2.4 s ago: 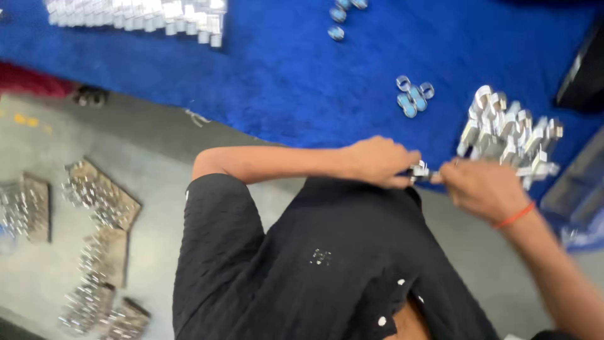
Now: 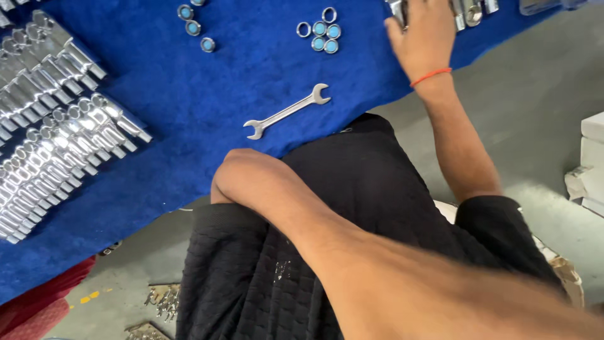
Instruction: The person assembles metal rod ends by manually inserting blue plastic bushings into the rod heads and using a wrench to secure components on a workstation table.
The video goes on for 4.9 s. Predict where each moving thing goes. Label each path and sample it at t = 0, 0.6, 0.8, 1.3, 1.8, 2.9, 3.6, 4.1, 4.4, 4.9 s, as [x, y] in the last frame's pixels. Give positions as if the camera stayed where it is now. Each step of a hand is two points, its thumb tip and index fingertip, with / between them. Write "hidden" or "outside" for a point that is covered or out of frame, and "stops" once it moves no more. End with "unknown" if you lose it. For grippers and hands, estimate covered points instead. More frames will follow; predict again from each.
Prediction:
chrome rod end: [396, 9] [396, 9] outside [268, 111] [262, 116] [291, 119] [279, 126] [263, 94] [275, 122] [250, 103]
blue bushing in chrome ring: [199, 5] [199, 5] [199, 5] [199, 5] [249, 29] [294, 83] [275, 83] [289, 74] hidden hidden
left hand: [348, 308]/outside outside/[464, 325] [379, 234]/[395, 175] [260, 89]/[265, 85] [257, 95]/[262, 96] [279, 98]/[297, 82] [268, 108]/[272, 79] [269, 99]/[272, 63] [260, 108]/[273, 93] [253, 114]/[237, 94]
right hand: [391, 24]/[409, 4] [384, 35]/outside [391, 28]/outside [280, 70]/[274, 55] [254, 46]/[247, 24] [303, 94]/[297, 73] [269, 90]/[276, 75] [284, 51]/[296, 74] [238, 82]/[257, 84] [245, 64]/[264, 85]

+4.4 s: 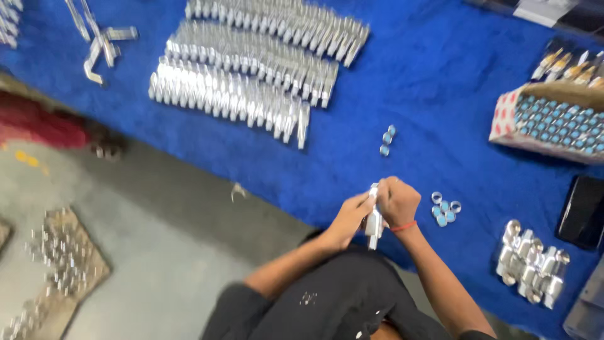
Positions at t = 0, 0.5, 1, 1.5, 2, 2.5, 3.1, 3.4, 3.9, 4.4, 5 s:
double open-ended wrench: [379, 206] [379, 206] [379, 206] [390, 210] [476, 242] [405, 212] [426, 213] [385, 218] [372, 189] [371, 210] [371, 210]
chrome rod end: [375, 217] [371, 195] [396, 195] [350, 206] [351, 189] [361, 205] [368, 216] [365, 199] [322, 162] [309, 134] [318, 133]
blue bushing in chrome ring: hidden hidden hidden hidden [349, 177] [359, 193] [371, 210] [367, 192] [318, 146] hidden hidden
left hand: [372, 202]/[380, 204] [368, 200]/[372, 184] [387, 203]/[400, 181] [347, 191]/[357, 194] [369, 203]/[362, 195] [369, 229]/[377, 204] [369, 235]/[363, 221] [374, 213]/[372, 202] [328, 155]/[328, 152] [303, 149]/[298, 136] [299, 150]/[300, 142]
right hand: [383, 181]/[385, 192] [381, 177]/[375, 195] [404, 181]/[390, 192] [364, 204]/[362, 195] [522, 277]/[513, 286] [402, 215]/[407, 219] [391, 226]/[411, 222] [380, 214]/[381, 223] [363, 183]/[376, 180] [307, 152]/[324, 135] [313, 149]/[329, 130]

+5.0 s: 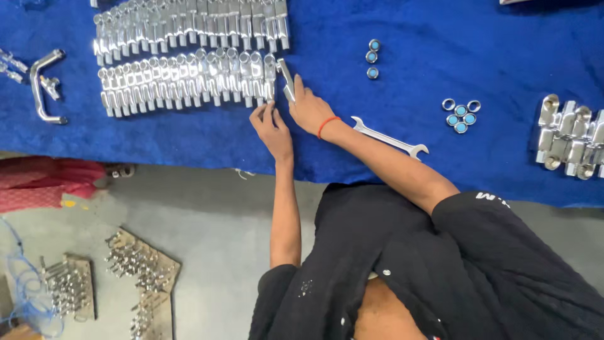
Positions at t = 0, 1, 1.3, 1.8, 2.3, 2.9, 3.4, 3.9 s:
chrome rod end: [288, 83] [305, 89] stops
chrome rod end: [546, 127] [546, 127] [546, 127] [506, 106] [365, 150] [391, 133] [416, 153] [434, 163]
blue bushing in chrome ring: [375, 44] [375, 44] [375, 44] [375, 44] [375, 44] [418, 127] [440, 131] [451, 142]
left hand: [277, 109]/[274, 100] [274, 137]/[257, 127] [281, 134]/[271, 122] [466, 144]/[453, 103] [375, 144]/[377, 140] [409, 126]/[402, 112] [406, 132]/[426, 134] [428, 145]/[439, 135]
right hand: [292, 101]/[300, 71] [325, 111]/[319, 78] [517, 104]/[539, 91] [482, 113]/[499, 103] [387, 50]/[380, 30] [418, 138]/[418, 121] [434, 142]/[441, 121] [443, 150]/[448, 142]

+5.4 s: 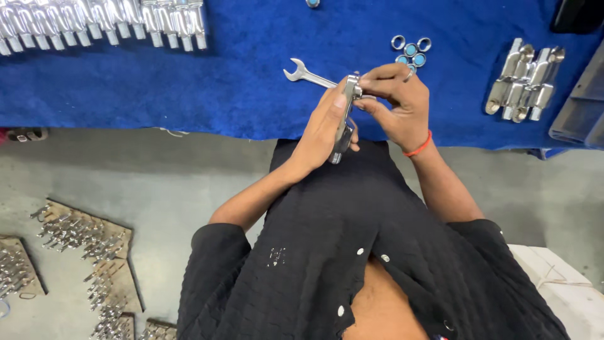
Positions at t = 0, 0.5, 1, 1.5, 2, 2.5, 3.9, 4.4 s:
chrome rod end: [343, 120] [358, 117] [352, 100] [359, 102] [343, 114] [349, 93] [322, 124] [306, 104]
blue bushing in chrome ring: [359, 91] [373, 92] [363, 115] [361, 100] [358, 81] [359, 85] [329, 87] [318, 82]
left hand: [340, 98]/[355, 77] [357, 105]/[365, 75] [342, 103]/[379, 88] [357, 81]/[360, 68] [337, 94]/[350, 85] [351, 104]/[348, 68] [319, 95]/[336, 82] [308, 114]/[299, 84]
right hand: [358, 102]/[366, 84] [373, 94]/[375, 86] [356, 95]/[353, 110] [381, 49]/[375, 62] [358, 97]/[362, 74] [366, 76]/[359, 86] [339, 96]/[340, 81] [327, 82]/[328, 68]

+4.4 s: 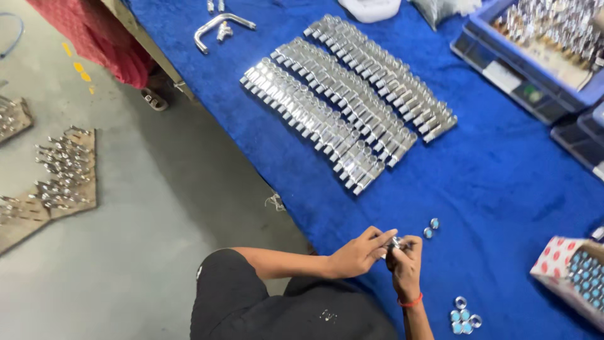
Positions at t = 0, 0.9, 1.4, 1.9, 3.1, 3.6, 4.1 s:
double open-ended wrench: [405, 253] [402, 265] [403, 230] [402, 230] [422, 248] [432, 251] [455, 271]
chrome rod end: [389, 246] [366, 196] [366, 196] [366, 196] [383, 196] [396, 232] [401, 240]
blue bushing in chrome ring: [396, 244] hidden hidden hidden [394, 198] [412, 232] [415, 246]
left hand: [384, 251]/[394, 233] outside outside outside [382, 205]/[385, 191] [394, 240]/[403, 227] [396, 242]/[409, 233]
right hand: [396, 250]/[402, 244] [397, 270]/[403, 263] [398, 239]/[403, 233] [399, 241]/[405, 233] [412, 244]/[407, 245] [431, 260]/[422, 264] [426, 267]/[434, 265]

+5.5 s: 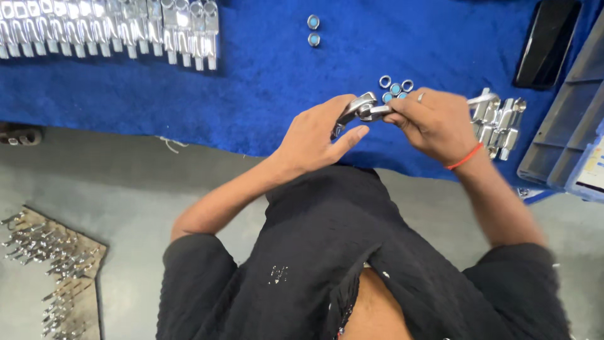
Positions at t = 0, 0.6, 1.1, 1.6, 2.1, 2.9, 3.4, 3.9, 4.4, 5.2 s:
double open-ended wrench: [427, 105] [413, 108] [429, 104] [420, 121] [389, 117] [452, 96] [414, 119] [412, 132] [392, 119] [424, 108]
chrome rod end: [351, 112] [349, 111] [352, 119] [357, 130] [348, 109] [367, 109] [346, 120] [349, 122] [375, 82] [370, 108]
blue bushing in chrome ring: [366, 110] [364, 115] [370, 119] [370, 129] [360, 101] [374, 111] [360, 123] hidden hidden [380, 112]
left hand: [364, 132]/[356, 98] [361, 132]/[339, 116] [366, 144]/[353, 115] [370, 148]/[358, 123] [365, 121]/[351, 100] [363, 135]/[350, 108] [356, 136]/[343, 123] [365, 138]/[351, 119] [386, 87]/[384, 77] [374, 125]/[359, 107]
right hand: [387, 118]/[390, 106] [383, 119]/[384, 111] [394, 124]/[402, 111] [383, 137]/[392, 125] [385, 113]/[381, 115] [387, 119]/[408, 118] [374, 126]/[380, 125] [379, 133]/[386, 133] [379, 102]/[371, 96] [394, 118]/[405, 116]

